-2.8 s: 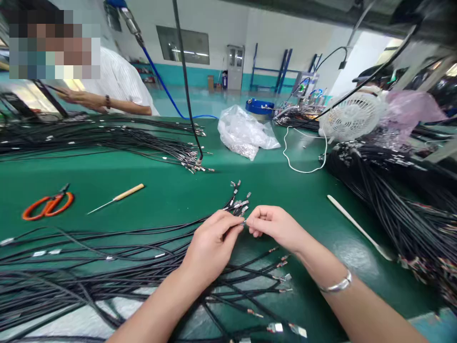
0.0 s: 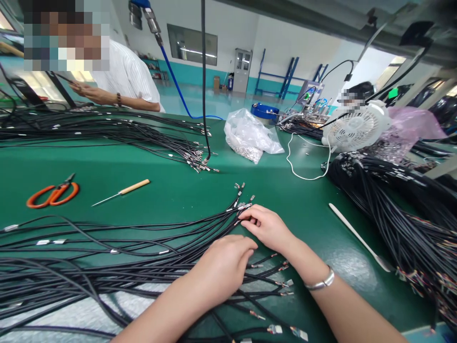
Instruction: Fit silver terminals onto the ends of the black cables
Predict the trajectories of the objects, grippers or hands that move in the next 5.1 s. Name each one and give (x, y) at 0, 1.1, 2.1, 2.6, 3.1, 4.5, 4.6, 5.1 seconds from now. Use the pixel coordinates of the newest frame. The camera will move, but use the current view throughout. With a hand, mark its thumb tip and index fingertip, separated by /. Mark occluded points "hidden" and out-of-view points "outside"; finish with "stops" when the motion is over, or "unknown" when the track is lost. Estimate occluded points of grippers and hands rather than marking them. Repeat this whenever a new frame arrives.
left hand: (250, 251)/(259, 257) (244, 231)/(245, 234) (246, 231)/(245, 236) (245, 229)/(243, 232) (243, 228)/(238, 229) stops
right hand: (245, 223)/(239, 222) (250, 227)/(251, 231) (250, 225)/(251, 228) (249, 224)/(249, 228) (243, 230)/(243, 230) (243, 230)/(243, 228) (243, 230)/(243, 229) (250, 222)/(247, 221)

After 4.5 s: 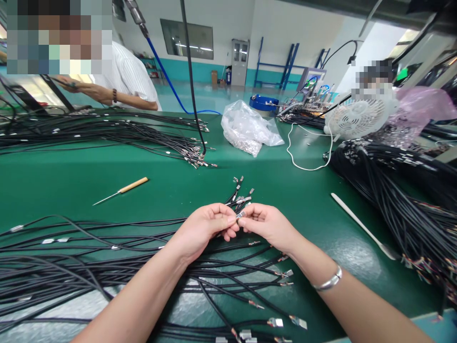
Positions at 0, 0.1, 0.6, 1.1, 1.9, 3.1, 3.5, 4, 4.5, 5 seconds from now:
black cable with silver terminal: (238, 217) (238, 217) (239, 217) (240, 219) (240, 219) (242, 219) (247, 231) (237, 213) (240, 208) hidden
left hand: (238, 219)/(235, 220) (238, 219)/(235, 222) (238, 218)/(237, 222) (240, 220)/(240, 223) (242, 223)/(240, 216) (240, 222)/(243, 223) (245, 233)/(251, 238) (237, 221)/(240, 221) (231, 220)/(239, 221) (230, 215)/(232, 217)
right hand: (239, 222)/(240, 221) (239, 223)/(240, 221) (246, 214)/(244, 214) (245, 214)/(247, 221) (244, 216)/(247, 219) (247, 218)/(249, 221) (252, 231)/(252, 233) (258, 247)/(255, 249) (249, 209)/(245, 204) (253, 216)/(252, 215)

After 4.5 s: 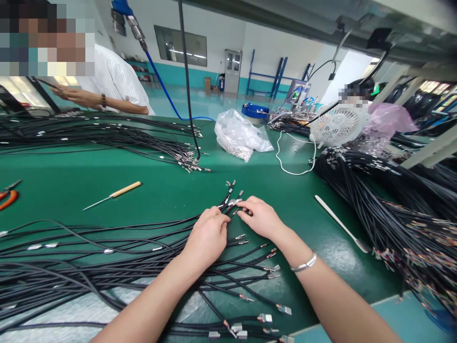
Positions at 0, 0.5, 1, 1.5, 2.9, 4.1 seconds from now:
black cable with silver terminal: hidden hidden (235, 210) (243, 208) (253, 212) (254, 215)
left hand: (224, 222)/(232, 223) (223, 217)/(225, 219) (227, 221)/(228, 222) (229, 226)/(237, 221) (250, 216)/(253, 219) (256, 220)/(253, 221)
right hand: (241, 211)/(237, 207) (244, 218)/(244, 217) (241, 210)/(241, 210) (253, 196)/(249, 201) (258, 212)/(263, 215) (256, 215)/(262, 218)

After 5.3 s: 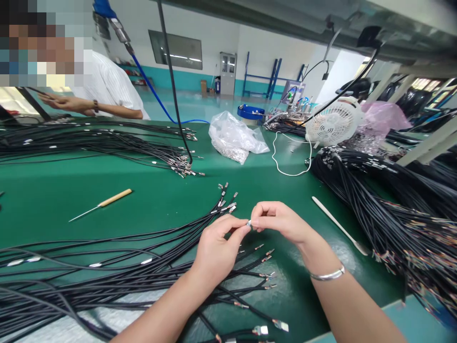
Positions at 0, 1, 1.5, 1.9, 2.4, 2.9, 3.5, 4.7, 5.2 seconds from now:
black cable with silver terminal: (248, 223) (232, 210) hidden hidden hidden hidden hidden hidden hidden
left hand: (247, 227)/(251, 228) (240, 254)/(253, 249) (225, 228)/(232, 220) (234, 228)/(241, 231) (233, 228)/(238, 223) (233, 227)/(237, 228) (237, 230)/(241, 230) (239, 228)/(239, 229) (231, 232)/(236, 232)
right hand: (253, 223)/(256, 226) (235, 215)/(233, 210) (239, 217)/(241, 219) (240, 220)/(242, 221) (242, 220)/(243, 224) (242, 220)/(244, 224) (242, 221)/(243, 225) (239, 224)/(242, 227) (243, 220)/(244, 226)

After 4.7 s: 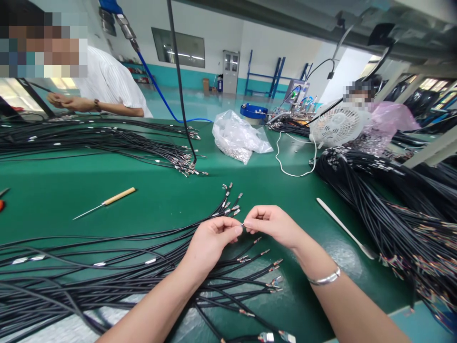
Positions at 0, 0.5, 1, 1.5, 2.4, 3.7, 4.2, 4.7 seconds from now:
black cable with silver terminal: (242, 225) (242, 227) (236, 211) hidden hidden hidden hidden hidden
left hand: (245, 228)/(245, 230) (236, 233)/(241, 232) (242, 252)/(255, 247) (235, 227)/(242, 216) (239, 227)/(245, 223) (238, 227)/(243, 221) (240, 227)/(245, 225) (239, 227)/(243, 225)
right hand: (245, 224)/(247, 228) (248, 221)/(250, 226) (242, 211)/(241, 210) (248, 214)/(251, 215) (249, 215)/(250, 221) (251, 219)/(247, 223) (250, 216)/(251, 223) (250, 217)/(250, 224)

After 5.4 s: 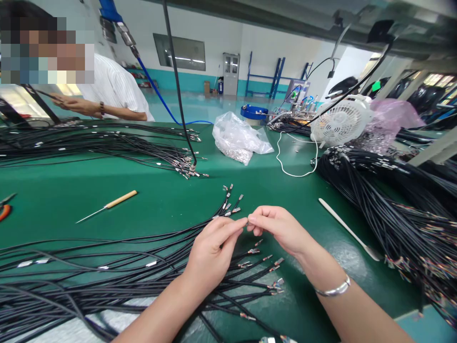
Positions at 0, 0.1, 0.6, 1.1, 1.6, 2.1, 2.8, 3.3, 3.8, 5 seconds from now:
left hand: (238, 232)/(250, 223) (237, 234)/(250, 224) (237, 235)/(250, 231) (241, 228)/(242, 221) (237, 227)/(244, 226) (237, 229)/(242, 231) (237, 229)/(243, 229) (236, 228)/(243, 231) (237, 230)/(243, 233) (236, 225)/(242, 222)
right hand: (250, 218)/(251, 227) (250, 218)/(252, 226) (251, 217)/(253, 226) (249, 217)/(249, 221) (247, 218)/(247, 220) (248, 217)/(245, 214) (249, 228)/(244, 229) (249, 226)/(247, 229) (250, 228)/(248, 230) (249, 217)/(250, 221)

